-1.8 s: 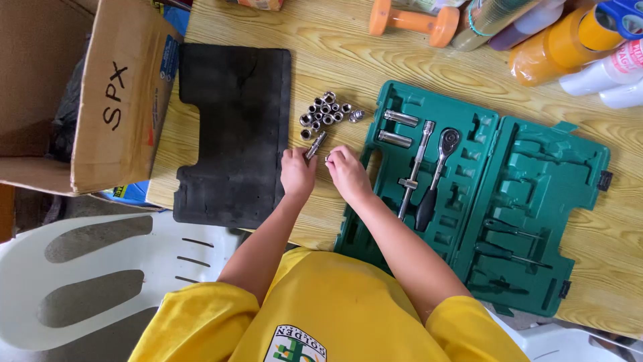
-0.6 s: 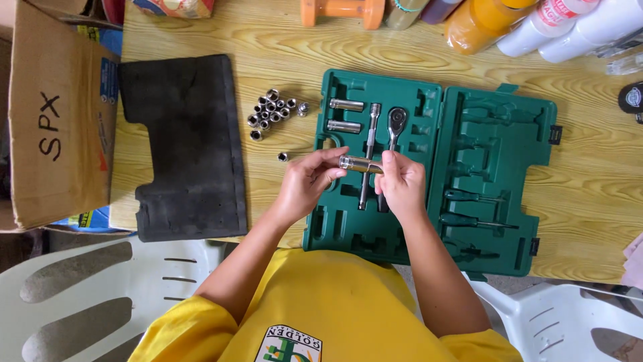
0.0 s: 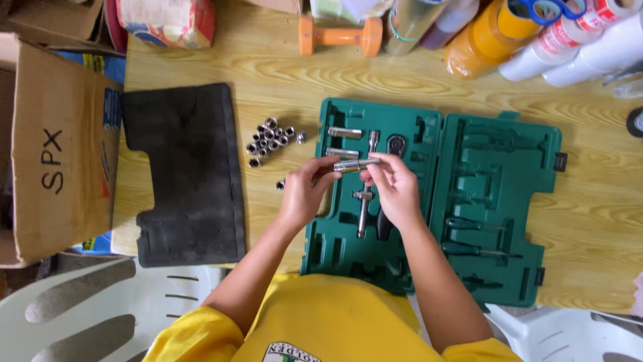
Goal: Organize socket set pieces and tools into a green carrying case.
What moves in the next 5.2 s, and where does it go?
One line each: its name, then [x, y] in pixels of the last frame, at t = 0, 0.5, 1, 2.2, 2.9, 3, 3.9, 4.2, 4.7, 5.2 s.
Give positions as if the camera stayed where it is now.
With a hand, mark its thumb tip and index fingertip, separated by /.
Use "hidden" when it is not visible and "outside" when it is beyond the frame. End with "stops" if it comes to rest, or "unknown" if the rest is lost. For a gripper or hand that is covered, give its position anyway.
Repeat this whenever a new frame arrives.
long chrome deep socket: [356, 165] [350, 110] [350, 107] [348, 111] [349, 110] [349, 108] [361, 105] stops
left hand: [338, 173]/[337, 156] [334, 116]/[336, 100] [331, 108]/[335, 98] [335, 112]/[337, 100] [333, 109]/[337, 106] [328, 112]/[335, 108] [355, 249]/[358, 240] [369, 277]/[369, 260] [374, 282]/[363, 262] [324, 240]/[316, 225]
right hand: [370, 167]/[370, 159] [364, 111]/[364, 103] [363, 109]/[367, 105] [365, 109]/[363, 114] [360, 104]/[363, 113] [359, 102]/[364, 114] [386, 228]/[393, 226] [406, 274]/[414, 267] [417, 285]/[425, 270] [345, 235]/[349, 219]

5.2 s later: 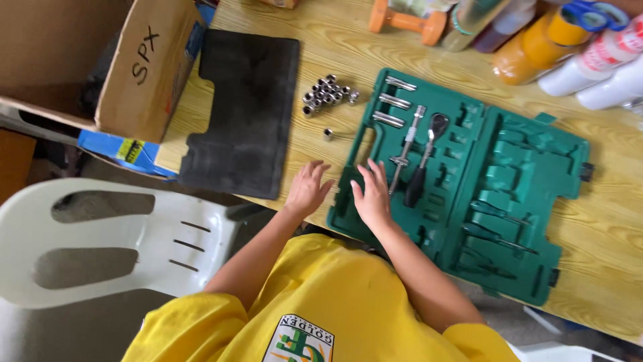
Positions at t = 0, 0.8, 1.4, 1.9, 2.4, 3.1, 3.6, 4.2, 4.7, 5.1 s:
chrome spark plug socket: [330, 134] [330, 132] [401, 188] [382, 232] [357, 223] [354, 195] stops
left hand: [332, 183]/[328, 166] [317, 134]/[320, 120] [384, 195]/[390, 178] [384, 246]/[375, 236] [362, 239]/[350, 233] [348, 195]/[340, 186] [354, 211]/[361, 181] [346, 211]/[362, 185] [349, 209]/[358, 183] [348, 205]/[359, 183]
right hand: [353, 183]/[360, 166] [343, 137]/[344, 129] [417, 199]/[422, 183] [395, 222]/[394, 219] [366, 210]/[359, 208] [365, 198]/[364, 199] [357, 214]/[353, 215] [360, 212]/[358, 211] [362, 200]/[362, 191] [360, 189]/[360, 186]

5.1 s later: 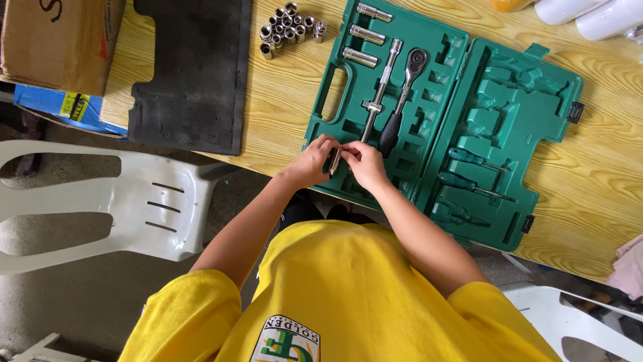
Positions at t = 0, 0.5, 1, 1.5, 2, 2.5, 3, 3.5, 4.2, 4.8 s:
chrome universal joint: [320, 31] [320, 31] [320, 31] [319, 27] [319, 65] [325, 98] [331, 156] [320, 155] [318, 156] [319, 161]
left hand: [329, 170]/[339, 146] [327, 175]/[339, 146] [317, 165]/[316, 138] [280, 82]/[275, 71] [303, 68]/[309, 66] [314, 101]/[318, 95] [319, 158]/[323, 151] [312, 180]/[304, 168] [307, 172]/[309, 148] [306, 180]/[309, 151]
right hand: [342, 151]/[342, 148] [341, 153]/[344, 148] [348, 142]/[349, 140] [318, 37]/[326, 17] [323, 59]/[326, 52] [329, 98]/[332, 81] [343, 167]/[340, 155] [323, 145]/[323, 140] [343, 152]/[345, 147] [327, 178]/[344, 159]

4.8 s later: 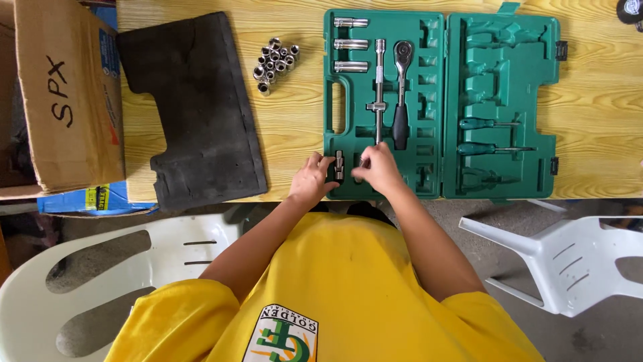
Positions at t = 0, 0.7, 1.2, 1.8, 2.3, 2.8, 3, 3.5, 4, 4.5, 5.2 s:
wide short chrome socket: [259, 72] [259, 72] [259, 72] [259, 72] [259, 72] [259, 72] [259, 72] [252, 64] [238, 65] [364, 130] [479, 202]
left hand: [337, 187]/[332, 159] [347, 182]/[346, 161] [350, 181]/[351, 147] [351, 185]/[354, 152] [356, 177]/[359, 149] [350, 152]/[339, 127] [266, 96]/[251, 85] [254, 69]/[247, 58] [232, 65]/[225, 65] [354, 142]/[353, 128] [484, 226]/[484, 193]
right hand: [354, 179]/[365, 156] [357, 178]/[356, 181] [376, 171]/[374, 172] [367, 170]/[367, 163] [371, 177]/[369, 164] [350, 141]/[349, 133] [308, 116]/[308, 106] [277, 103]/[278, 95] [286, 105]/[287, 100] [369, 142]/[373, 128] [483, 206]/[492, 189]

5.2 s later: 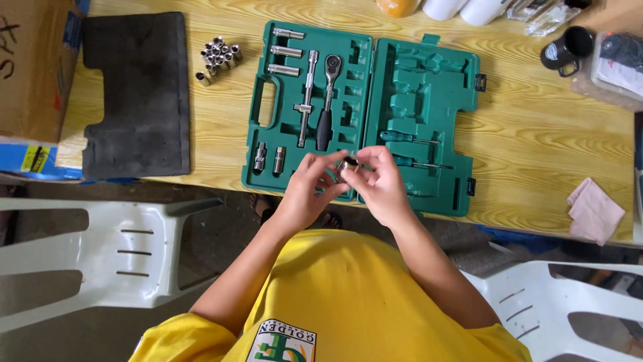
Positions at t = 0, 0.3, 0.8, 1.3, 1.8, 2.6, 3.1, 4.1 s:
wide short chrome socket: [347, 167] [346, 172] [364, 171] [362, 172] [368, 181] [370, 202] [338, 166] [295, 157]
left hand: [345, 188]/[343, 153] [346, 186]/[337, 171] [353, 190]/[355, 154] [352, 187]/[355, 156] [359, 199]/[358, 169] [358, 222]/[362, 188] [328, 177]/[328, 154] [299, 167]/[285, 160]
right hand: [349, 171]/[361, 156] [343, 183]/[354, 168] [369, 185]/[381, 164] [372, 186]/[378, 163] [379, 195]/[384, 186] [388, 206]/[384, 202] [350, 170]/[348, 169] [299, 152]/[299, 155]

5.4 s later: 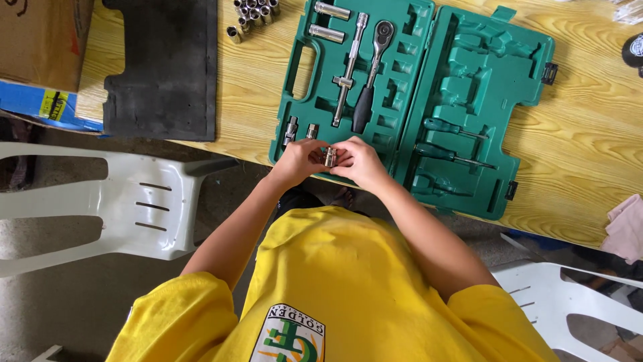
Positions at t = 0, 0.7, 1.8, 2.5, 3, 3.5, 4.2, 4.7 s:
short chrome socket: [234, 34] [234, 34] [234, 34] [234, 34] [234, 34] [234, 34] [253, 50] [240, 65]
left hand: [326, 169]/[329, 146] [322, 169]/[327, 154] [331, 192]/[331, 174] [329, 204]/[337, 175] [322, 208]/[339, 183] [312, 217]/[318, 189] [218, 115]/[218, 101] [216, 57]/[213, 39]
right hand: [332, 173]/[331, 152] [329, 173]/[328, 150] [355, 190]/[354, 175] [355, 203]/[347, 176] [358, 209]/[350, 184] [334, 210]/[333, 183] [243, 55]/[243, 43] [244, 57]/[241, 57]

